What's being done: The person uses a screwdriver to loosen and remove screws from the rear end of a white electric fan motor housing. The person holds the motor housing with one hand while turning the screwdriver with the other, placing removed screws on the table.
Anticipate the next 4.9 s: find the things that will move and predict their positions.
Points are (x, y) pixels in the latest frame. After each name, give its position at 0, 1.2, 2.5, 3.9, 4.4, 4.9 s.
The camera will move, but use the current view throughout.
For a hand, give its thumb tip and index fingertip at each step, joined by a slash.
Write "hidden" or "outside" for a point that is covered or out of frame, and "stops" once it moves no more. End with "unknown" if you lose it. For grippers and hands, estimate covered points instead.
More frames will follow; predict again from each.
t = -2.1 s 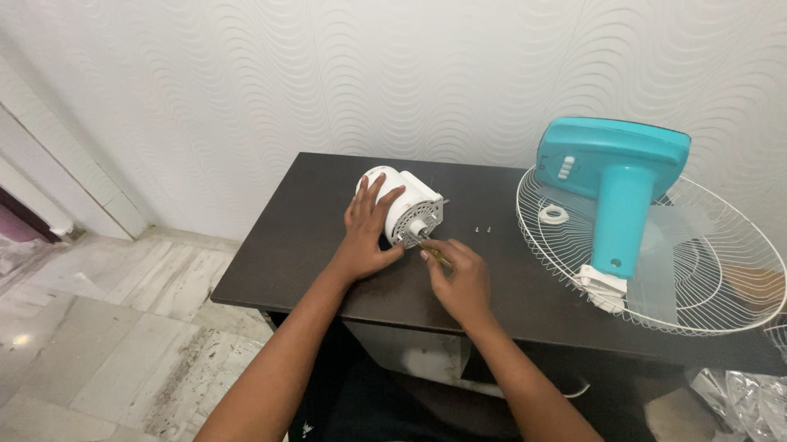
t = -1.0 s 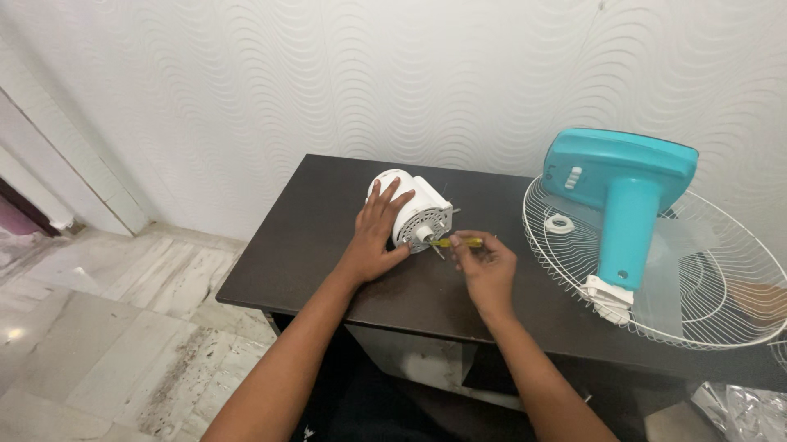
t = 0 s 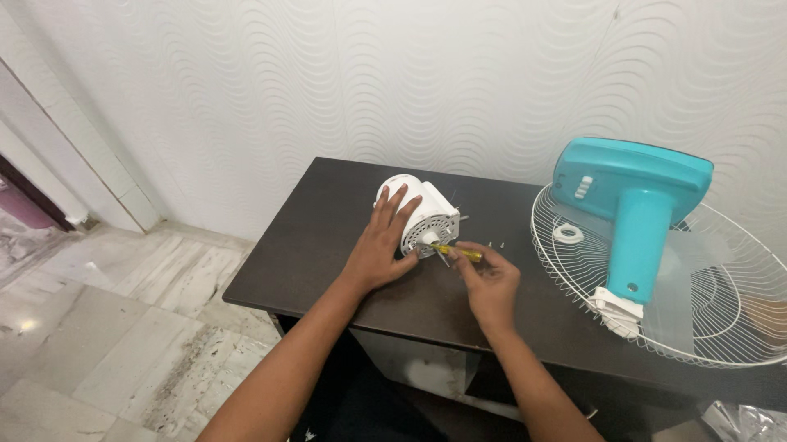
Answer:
yellow-handled screwdriver: (455, 252) (448, 258) (436, 265) (438, 263) (449, 249) (450, 259)
left hand: (416, 254)/(418, 198) (419, 253)/(417, 198) (420, 251)/(418, 199) (422, 246)/(422, 232) stops
right hand: (454, 256)/(456, 245) (443, 263)/(448, 251) (431, 268)/(437, 258) (432, 264)/(439, 257) (454, 253)/(456, 248) (446, 254)/(449, 251)

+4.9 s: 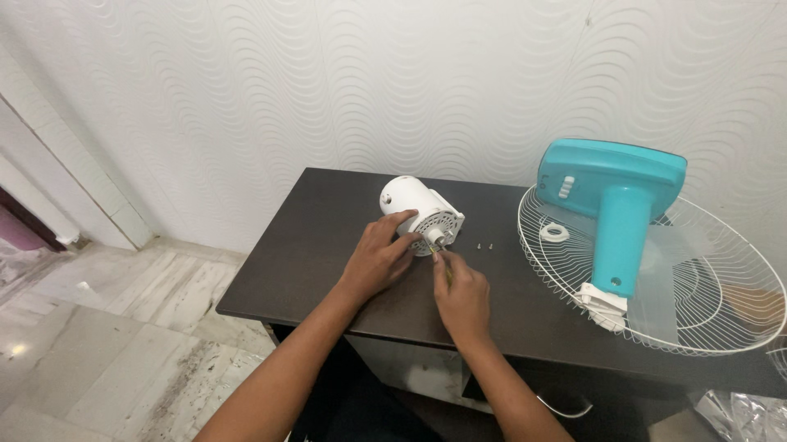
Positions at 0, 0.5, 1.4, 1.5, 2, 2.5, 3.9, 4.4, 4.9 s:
left hand: (412, 254)/(417, 237) (408, 249)/(410, 242) (413, 251)/(416, 214) stops
right hand: (437, 257)/(440, 254) (425, 265)/(434, 259) stops

